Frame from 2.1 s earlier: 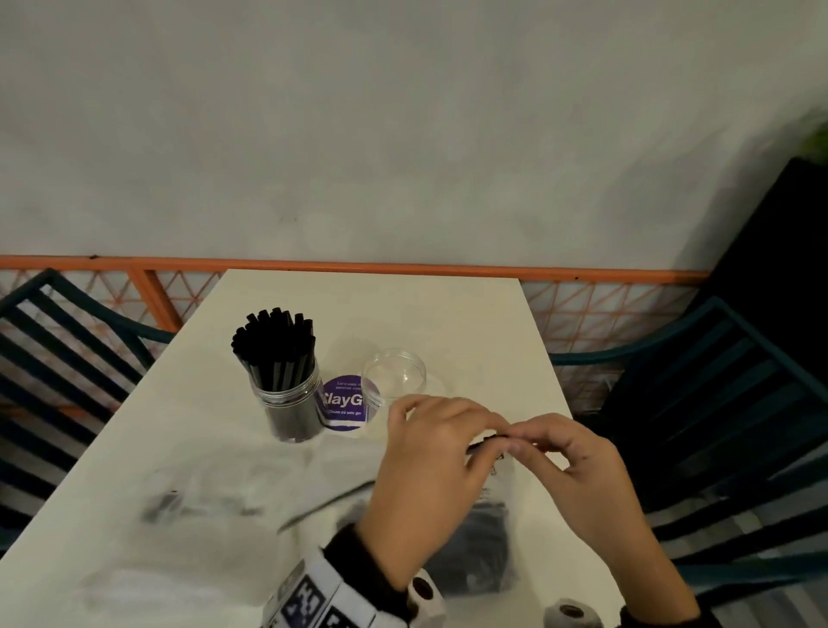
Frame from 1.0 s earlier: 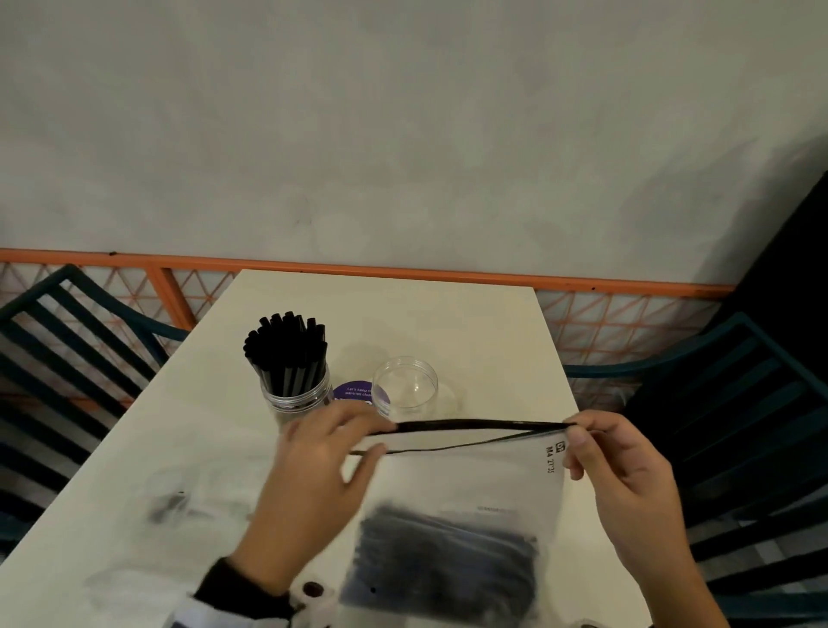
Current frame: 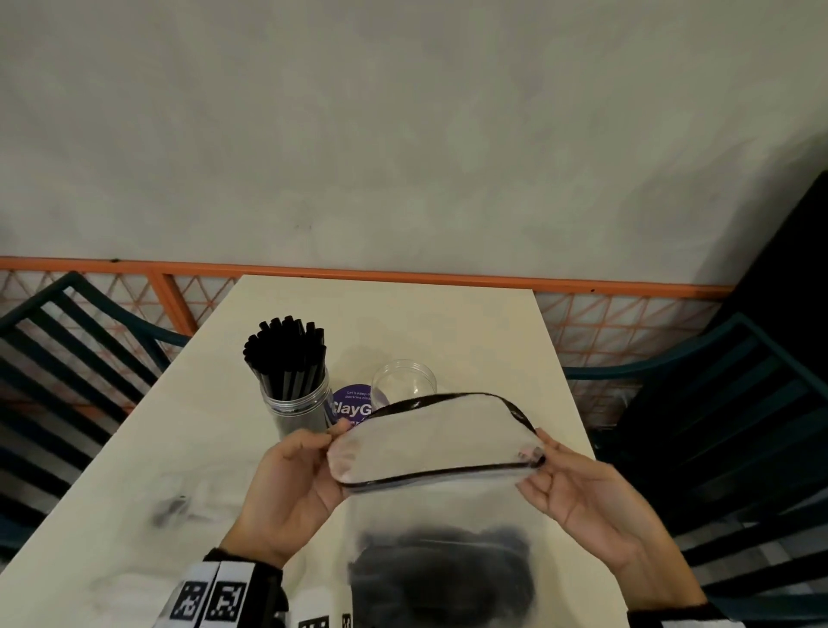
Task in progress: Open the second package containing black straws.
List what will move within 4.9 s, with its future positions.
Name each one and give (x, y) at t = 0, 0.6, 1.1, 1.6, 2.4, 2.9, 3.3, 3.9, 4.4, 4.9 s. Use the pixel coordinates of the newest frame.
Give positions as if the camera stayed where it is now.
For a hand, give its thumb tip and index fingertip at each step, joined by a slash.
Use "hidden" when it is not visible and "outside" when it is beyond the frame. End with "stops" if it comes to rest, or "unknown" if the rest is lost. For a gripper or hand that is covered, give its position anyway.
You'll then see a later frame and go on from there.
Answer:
translucent plastic zip bag: (440, 499) (438, 512) (447, 502) (448, 472) (444, 511) (443, 497) (443, 498) (452, 507) (439, 503) (451, 502)
bundle of thin black straws: (441, 579) (438, 570) (438, 577) (439, 510) (436, 555) (436, 526) (442, 505) (448, 496) (436, 499) (450, 490)
left hand: (339, 465)/(355, 430) (339, 439)/(338, 433) (372, 441)/(372, 432) (360, 465)/(348, 432) (367, 479)/(391, 452) (368, 494)/(355, 476) (387, 472)/(400, 496) (374, 468)/(391, 465) (362, 481)/(359, 479) (374, 487)/(375, 482)
right hand: (539, 459)/(525, 429) (531, 440)/(535, 440) (531, 424)/(528, 416) (544, 444)/(557, 413) (553, 480)/(520, 452) (543, 464)/(546, 471) (503, 472)/(485, 483) (529, 458)/(501, 466) (524, 483)/(517, 480) (530, 494)/(518, 476)

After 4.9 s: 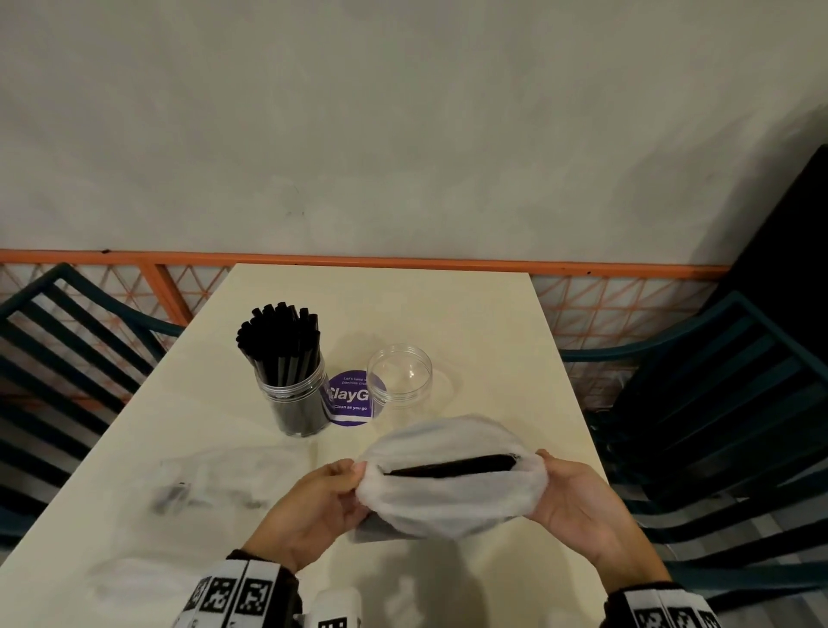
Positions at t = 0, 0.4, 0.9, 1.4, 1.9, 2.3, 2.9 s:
translucent plastic zip bag: (448, 482) (450, 493) (443, 495) (444, 489) (445, 511) (442, 512) (435, 515)
bundle of thin black straws: (446, 470) (450, 487) (439, 488) (444, 480) (445, 501) (441, 502) (435, 501)
left hand: (371, 469)/(372, 464) (386, 488)/(374, 455) (360, 477)/(361, 497) (350, 474)/(370, 468) (375, 499)/(367, 497) (361, 493)/(390, 496) (356, 511)/(379, 457)
right hand: (525, 472)/(514, 455) (520, 484)/(526, 465) (527, 477)/(528, 466) (538, 489)/(529, 474) (532, 495)/(546, 479) (524, 498)/(524, 498) (518, 493)/(487, 492)

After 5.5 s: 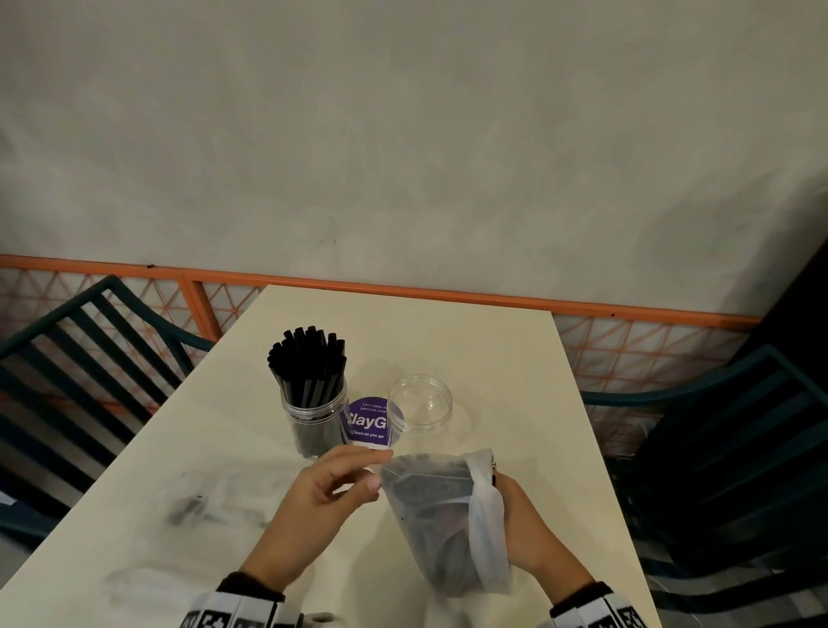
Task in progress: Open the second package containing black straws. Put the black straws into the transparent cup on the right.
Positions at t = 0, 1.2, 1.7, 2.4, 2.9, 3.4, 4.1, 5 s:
translucent plastic zip bag: (450, 521) (437, 513) (435, 512) (441, 510) (433, 512) (421, 524) (407, 529) (429, 546)
bundle of thin black straws: (446, 521) (458, 505) (456, 503) (463, 501) (461, 498) (451, 494) (438, 499) (430, 502)
left hand: (382, 486)/(391, 459) (391, 468)/(396, 478) (400, 479)/(402, 464) (398, 467)/(410, 463) (410, 479)/(416, 459) (392, 457)/(406, 469) (381, 460)/(401, 454) (391, 501)/(364, 470)
right hand: (452, 504)/(459, 500) (438, 510)/(445, 480) (437, 506)/(435, 468) (443, 500)/(452, 478) (432, 517)/(443, 468) (427, 528)/(441, 463) (415, 575)/(438, 456) (469, 595)/(457, 490)

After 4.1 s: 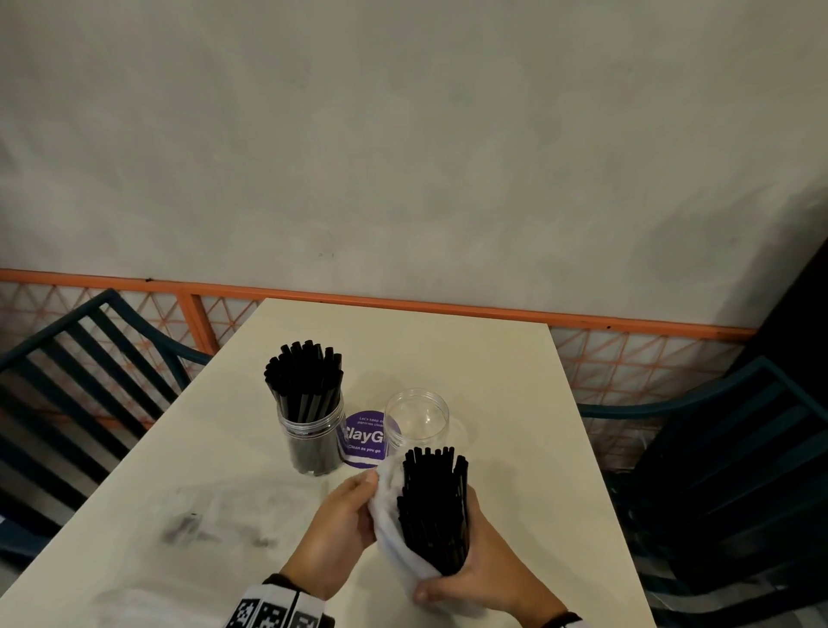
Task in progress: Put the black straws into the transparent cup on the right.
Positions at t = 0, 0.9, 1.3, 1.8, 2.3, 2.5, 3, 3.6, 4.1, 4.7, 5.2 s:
translucent plastic zip bag: (404, 546) (426, 565) (436, 536) (436, 519) (432, 522) (433, 529) (445, 533) (440, 551) (450, 554) (471, 521) (511, 368)
bundle of thin black straws: (435, 515) (426, 518) (424, 493) (428, 464) (433, 468) (436, 471) (437, 480) (447, 512) (460, 489) (447, 472) (455, 379)
left hand: (377, 476)/(397, 469) (387, 518)/(360, 486) (397, 513)/(366, 489) (424, 513)/(400, 495) (433, 535)/(438, 530) (445, 543)/(445, 518) (459, 559)/(477, 541) (466, 469)/(480, 461) (480, 475)/(483, 460) (443, 444)/(462, 415) (441, 423)/(411, 358)
right hand: (411, 594)/(435, 472) (466, 615)/(454, 506) (478, 529)/(487, 512) (444, 532)/(463, 509) (444, 548)/(452, 509) (445, 548)/(451, 509) (465, 539)/(462, 514) (449, 552)/(450, 513) (461, 543)/(450, 513) (484, 515)/(485, 493) (503, 384)/(500, 366)

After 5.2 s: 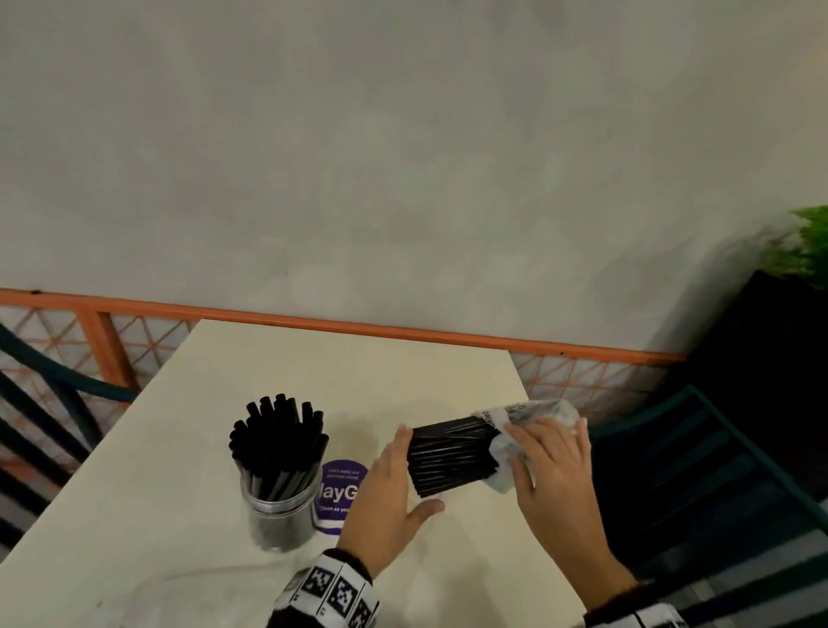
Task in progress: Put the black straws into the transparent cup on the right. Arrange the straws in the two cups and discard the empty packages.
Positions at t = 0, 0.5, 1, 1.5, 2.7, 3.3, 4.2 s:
translucent plastic zip bag: (524, 434) (507, 411) (481, 382) (450, 390) (376, 426) outside outside
bundle of thin black straws: (468, 451) (451, 452) (433, 449) (415, 461) (420, 478) stops
left hand: (447, 496)/(409, 419) (426, 500)/(396, 447) (414, 487)/(393, 456) (411, 489)/(386, 438) (333, 442)/(321, 394) outside outside
right hand: (519, 454)/(509, 429) (491, 445)/(474, 424) (459, 455)/(440, 425) (456, 476)/(436, 465) (506, 439)/(505, 426) outside outside/(225, 618)

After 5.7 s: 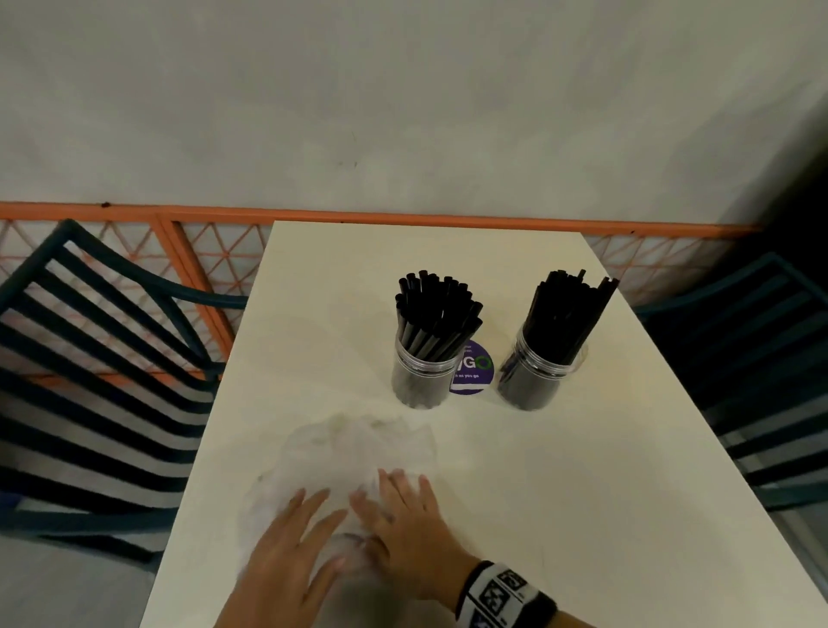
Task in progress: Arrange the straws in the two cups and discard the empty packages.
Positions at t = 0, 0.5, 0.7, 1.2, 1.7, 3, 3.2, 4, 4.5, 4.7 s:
translucent plastic zip bag: (343, 499) (348, 453) stops
bundle of thin black straws: (556, 331) (556, 331) (556, 331) (556, 331) (564, 307) (561, 320) (560, 319) (557, 326) stops
left hand: (341, 555)/(340, 523) (369, 548)/(376, 493) (446, 466)/(452, 455) (628, 352)/(526, 301) (606, 324)/(563, 266) (586, 359)/(513, 273) (587, 358)/(525, 279) (570, 374)/(510, 322) (458, 370)/(380, 325) (469, 358)/(397, 285)
right hand: (368, 529)/(368, 514) (495, 477)/(476, 482) (576, 438)/(562, 437) (593, 352)/(590, 282) (546, 329)/(561, 279) (571, 361)/(584, 283) (561, 353)/(577, 277) (572, 403)/(574, 355) (464, 385)/(473, 322) (430, 363)/(451, 288)

